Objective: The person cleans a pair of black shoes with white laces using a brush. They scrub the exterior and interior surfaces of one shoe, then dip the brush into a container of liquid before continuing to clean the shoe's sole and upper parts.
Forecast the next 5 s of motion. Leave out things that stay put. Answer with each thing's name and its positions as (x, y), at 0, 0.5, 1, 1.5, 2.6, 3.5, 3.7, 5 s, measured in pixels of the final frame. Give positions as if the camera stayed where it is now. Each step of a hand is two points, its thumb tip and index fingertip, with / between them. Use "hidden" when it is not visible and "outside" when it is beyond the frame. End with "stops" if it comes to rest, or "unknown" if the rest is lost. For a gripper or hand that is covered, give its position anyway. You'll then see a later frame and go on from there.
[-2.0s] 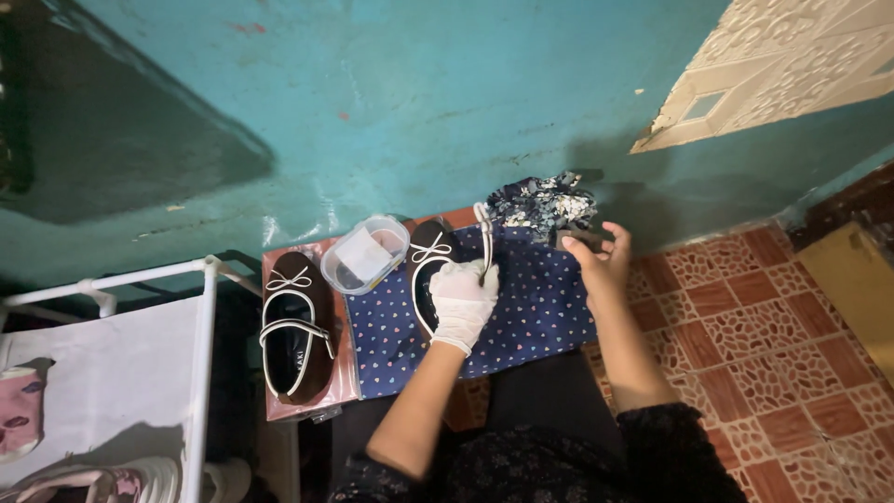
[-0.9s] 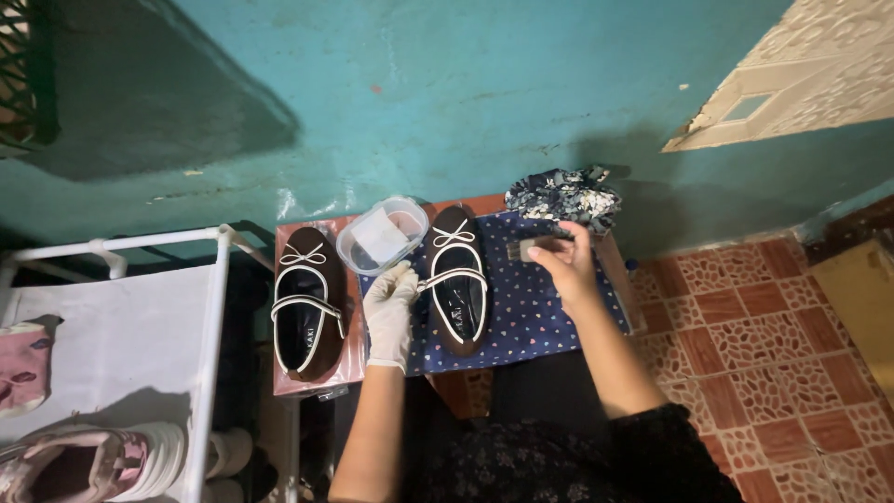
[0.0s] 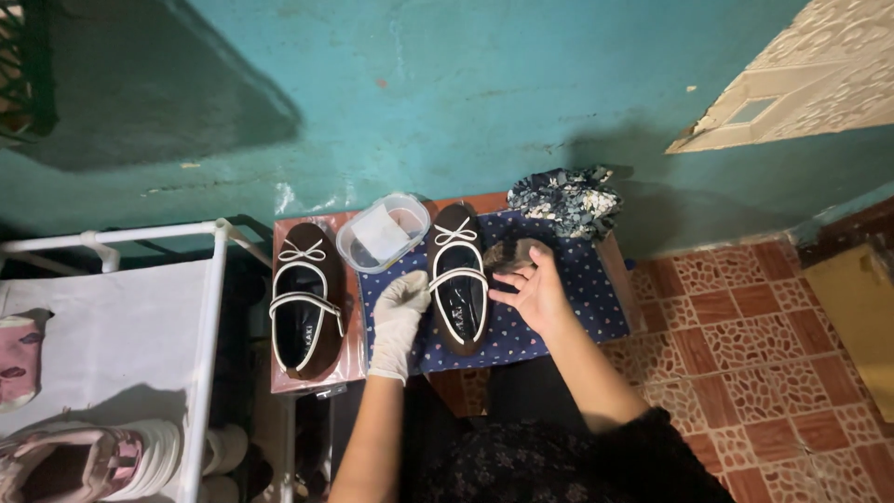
dark flat shoe with white trim and bow: (458, 279) (460, 279) (481, 276) (467, 270) (484, 269) stops
small scrub brush: (508, 256) (509, 254) (539, 254) (567, 232) (519, 270) (487, 302) stops
left hand: (431, 291)/(423, 272) (450, 288)/(427, 259) (451, 285)/(444, 250) (530, 310)/(535, 253) (488, 327)/(449, 283) (478, 345)/(459, 299) (478, 345)/(459, 291) (474, 318)/(450, 281)
right hand: (531, 248)/(513, 250) (529, 246)/(515, 247) (555, 251)/(567, 237) (590, 227)/(600, 218) (521, 287)/(557, 237) (487, 338)/(486, 280) (478, 332)/(486, 274) (477, 327)/(485, 270)

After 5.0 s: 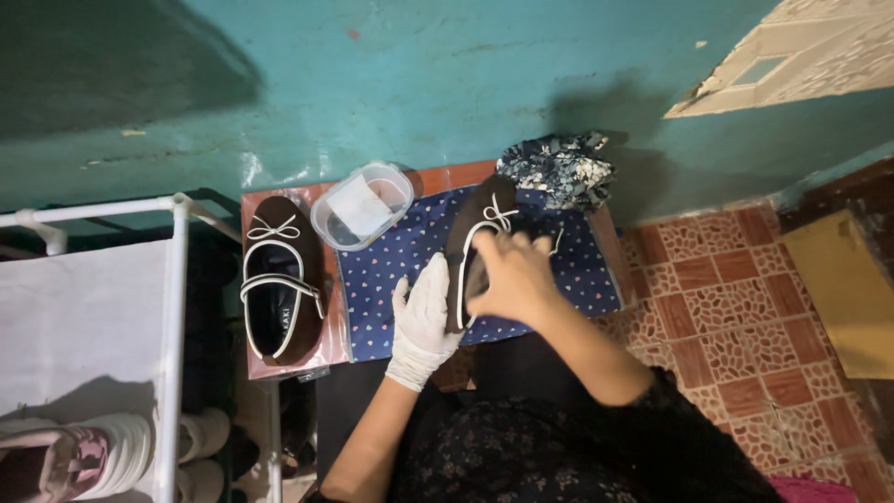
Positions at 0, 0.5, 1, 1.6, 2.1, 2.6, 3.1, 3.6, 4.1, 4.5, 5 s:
small scrub brush: (476, 277) (501, 251) (544, 233) (481, 263) (485, 258) (485, 256) (487, 253) (489, 256) (487, 254) (485, 275) (488, 255)
left hand: (467, 301)/(441, 263) (466, 299)/(439, 260) (470, 308)/(426, 253) (472, 297)/(440, 257) stops
right hand: (470, 308)/(477, 248) (505, 259)/(531, 209) (549, 246)/(595, 199) (476, 298)/(492, 244) (469, 301)/(466, 280) (475, 297)/(471, 289) (467, 300)/(464, 287) (471, 291)/(472, 286) (491, 296)/(485, 292) (506, 300)/(488, 275) (505, 289)/(495, 271)

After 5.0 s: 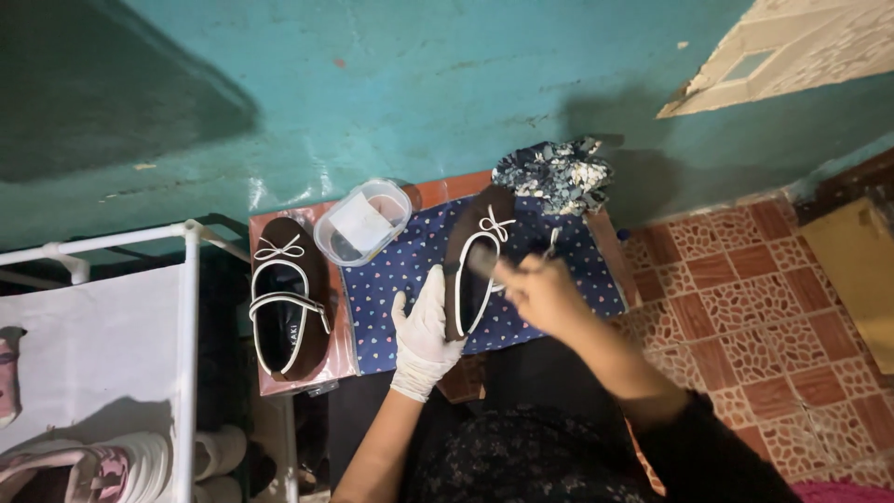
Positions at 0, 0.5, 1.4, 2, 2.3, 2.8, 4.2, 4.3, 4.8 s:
small scrub brush: (486, 264) (489, 256) (479, 265) (473, 280) (473, 298) (485, 251) (475, 293) (475, 288) (483, 282)
right hand: (505, 297)/(493, 280) (506, 293)/(496, 268) (499, 300)/(486, 280) (486, 325)/(471, 300) (495, 325)/(476, 301) (509, 279)/(494, 260) (500, 284)/(483, 281) (494, 279)/(481, 280) (468, 315)/(488, 280)

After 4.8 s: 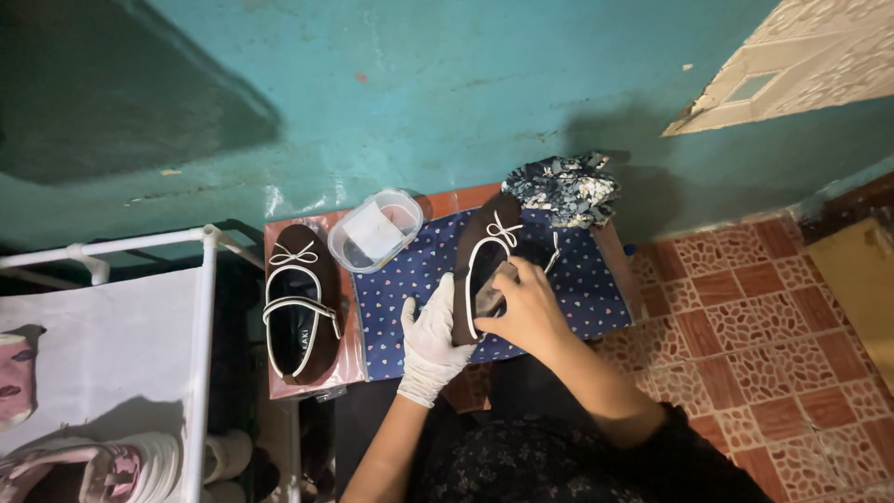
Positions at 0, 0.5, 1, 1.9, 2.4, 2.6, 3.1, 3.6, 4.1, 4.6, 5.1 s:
small scrub brush: (492, 291) (486, 299) (492, 284) (486, 292) (487, 290) (484, 298) (479, 295) (482, 293) (478, 281) (464, 290) (480, 264)
right hand: (477, 322)/(497, 288) (479, 329)/(488, 287) (488, 313)/(497, 268) (481, 331)/(487, 276) (482, 325)/(486, 269) (481, 334)/(477, 277) (478, 333)/(470, 277) (479, 331)/(471, 284) (473, 322)/(466, 285) (466, 325)/(458, 271) (476, 281)/(502, 237)

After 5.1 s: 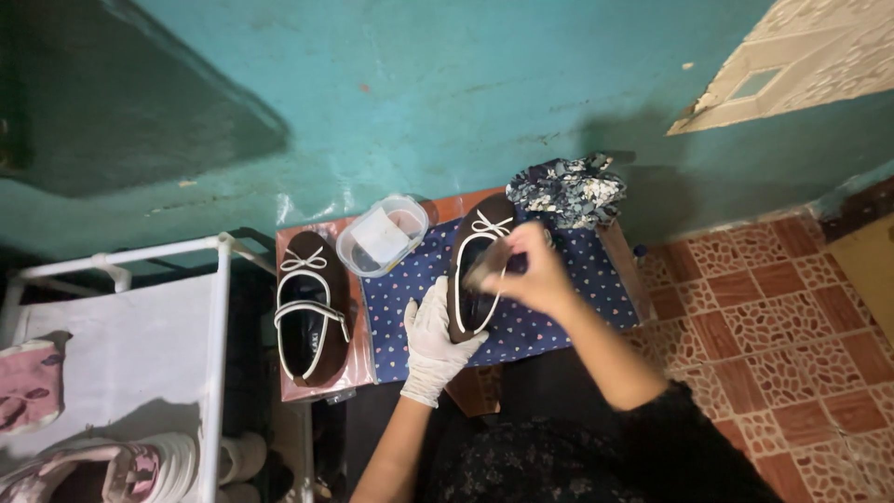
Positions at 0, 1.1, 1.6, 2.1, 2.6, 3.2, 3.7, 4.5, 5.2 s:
small scrub brush: (486, 267) (443, 228) (370, 229) (373, 237) (372, 229) (407, 221) stops
right hand: (482, 283)/(508, 239) (437, 242)/(459, 193) (353, 247)/(373, 198) (368, 260)/(375, 215) (360, 245)/(382, 192) (407, 253)/(424, 194) (416, 258)/(420, 202) stops

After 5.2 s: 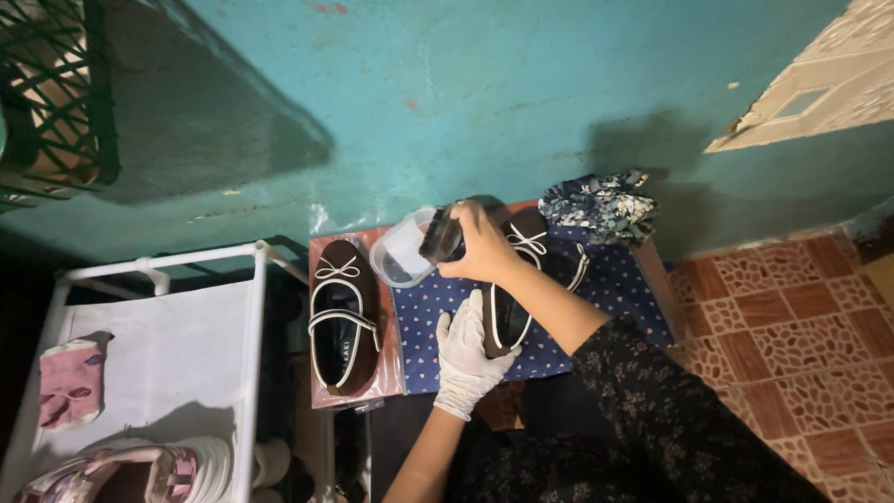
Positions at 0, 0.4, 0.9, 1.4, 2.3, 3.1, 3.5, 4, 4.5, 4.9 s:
small scrub brush: (441, 238) (442, 236) (484, 216) (529, 296) (534, 299) (519, 306) (512, 307) (511, 299) stops
left hand: (517, 350)/(475, 291) (515, 352)/(475, 292) (516, 352)/(474, 291) (520, 353)/(476, 288) (517, 362)/(478, 289) (518, 364)/(479, 290) stops
right hand: (443, 269)/(453, 218) (445, 271)/(455, 220) (479, 239)/(512, 187) (538, 331)/(565, 273) (543, 339)/(571, 286) (517, 343)/(510, 275) (514, 346)/(501, 279) (505, 335)/(515, 277) (504, 339)/(520, 283) (501, 343)/(514, 284)

